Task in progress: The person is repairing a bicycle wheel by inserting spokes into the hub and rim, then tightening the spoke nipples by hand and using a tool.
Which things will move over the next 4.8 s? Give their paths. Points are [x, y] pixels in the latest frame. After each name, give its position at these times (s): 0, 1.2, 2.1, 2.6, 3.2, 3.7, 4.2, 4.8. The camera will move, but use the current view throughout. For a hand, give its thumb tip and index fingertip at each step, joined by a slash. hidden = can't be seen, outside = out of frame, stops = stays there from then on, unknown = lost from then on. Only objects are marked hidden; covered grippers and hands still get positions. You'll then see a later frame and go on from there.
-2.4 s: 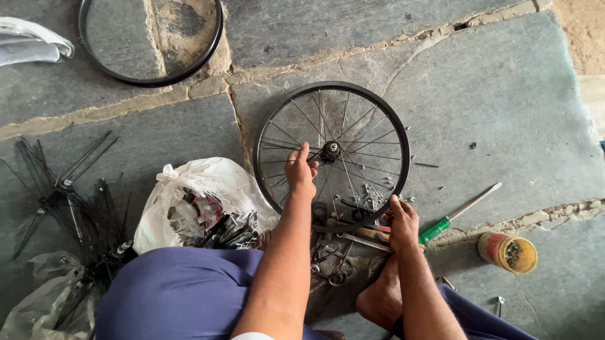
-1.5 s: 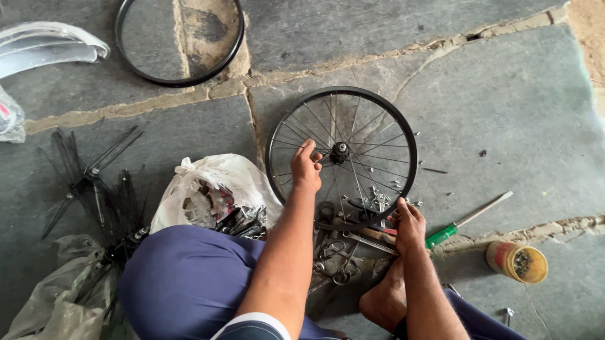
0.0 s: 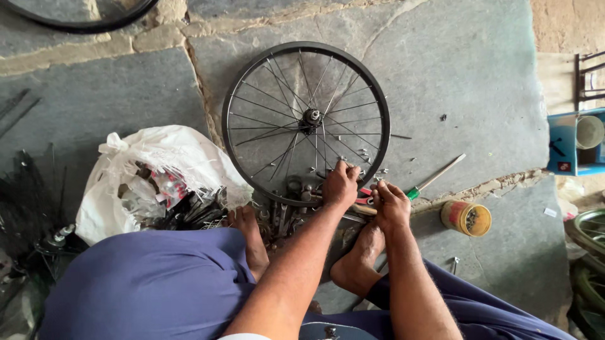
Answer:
right hand: [382, 183]/[381, 183] [371, 190]/[372, 185] [368, 189]/[374, 187] stops

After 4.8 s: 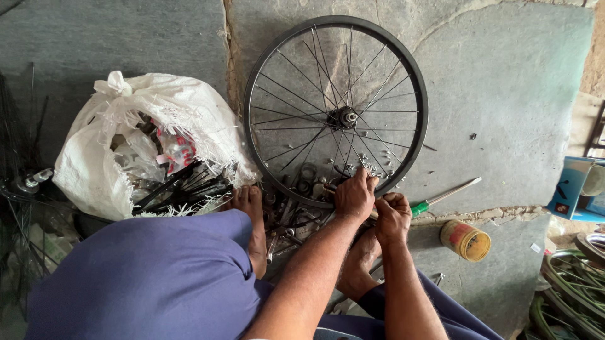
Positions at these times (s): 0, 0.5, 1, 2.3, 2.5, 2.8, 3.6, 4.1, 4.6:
right hand: [378, 199]/[388, 198] [380, 199]/[382, 192] [376, 202]/[377, 196] stops

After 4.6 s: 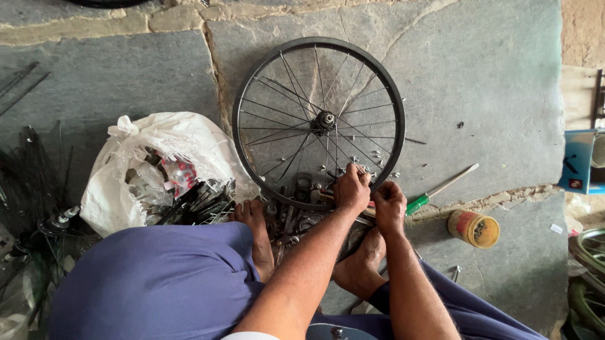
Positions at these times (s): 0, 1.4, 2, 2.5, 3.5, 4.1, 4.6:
left hand: [369, 174]/[359, 173] [367, 173]/[357, 173] [368, 172]/[359, 171] [372, 174]/[360, 172] [358, 186]/[351, 184] [365, 176]/[359, 170] [366, 171]/[359, 169]
right hand: [373, 189]/[377, 186] [374, 190]/[376, 185] [377, 191]/[380, 186] [378, 191]/[382, 187] [390, 191]/[388, 181] [384, 195]/[383, 189] [384, 191]/[382, 184]

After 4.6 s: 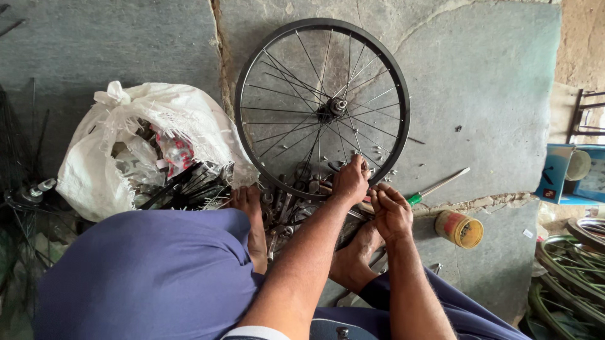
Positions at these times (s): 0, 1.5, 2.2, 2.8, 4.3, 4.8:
right hand: [383, 192]/[381, 186] [377, 187]/[379, 183] [376, 188]/[384, 186] [373, 188]/[380, 187] [368, 188]/[370, 183] [368, 188]/[369, 183]

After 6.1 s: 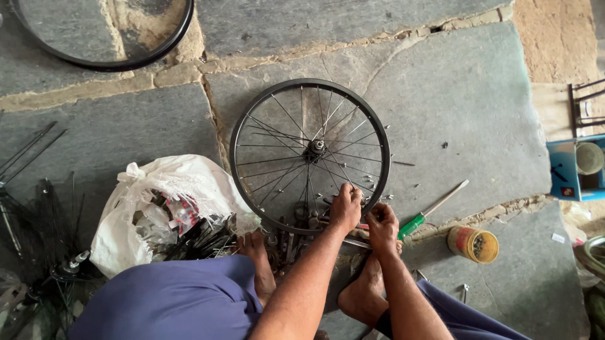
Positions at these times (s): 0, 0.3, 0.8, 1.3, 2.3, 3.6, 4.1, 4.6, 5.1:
black spoked bicycle wheel: [313, 153] [312, 153] [311, 152] [308, 151] [305, 147] [301, 139] [301, 139] [302, 138] [297, 134]
left hand: [359, 190]/[354, 191] [358, 190]/[354, 192] [356, 189]/[352, 191] [358, 190]/[348, 188] [303, 171]/[304, 166] [305, 171]/[304, 175] [323, 192]/[303, 181] [340, 192]/[331, 190] [347, 178]/[337, 181]
right hand: [368, 212]/[371, 206] [368, 214]/[370, 209] [367, 211]/[368, 207] [367, 208]/[367, 205] [355, 200]/[353, 203] [339, 203]/[350, 198] [342, 199]/[350, 193] [364, 205]/[362, 194] [365, 198]/[363, 192]

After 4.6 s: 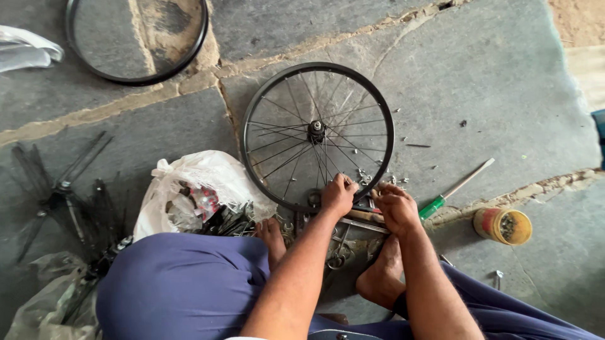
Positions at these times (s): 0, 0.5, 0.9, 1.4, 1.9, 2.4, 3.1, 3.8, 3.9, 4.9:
left hand: [357, 183]/[349, 182] [362, 169]/[353, 172] [360, 161]/[353, 166] stops
right hand: [383, 195]/[380, 184] [383, 188]/[382, 183] [391, 178]/[385, 173] [383, 177]/[382, 176] [373, 181]/[374, 177] [372, 177]/[373, 175] [370, 178]/[372, 177] [372, 183]/[373, 178] [372, 181]/[373, 178] [369, 178]/[372, 174]

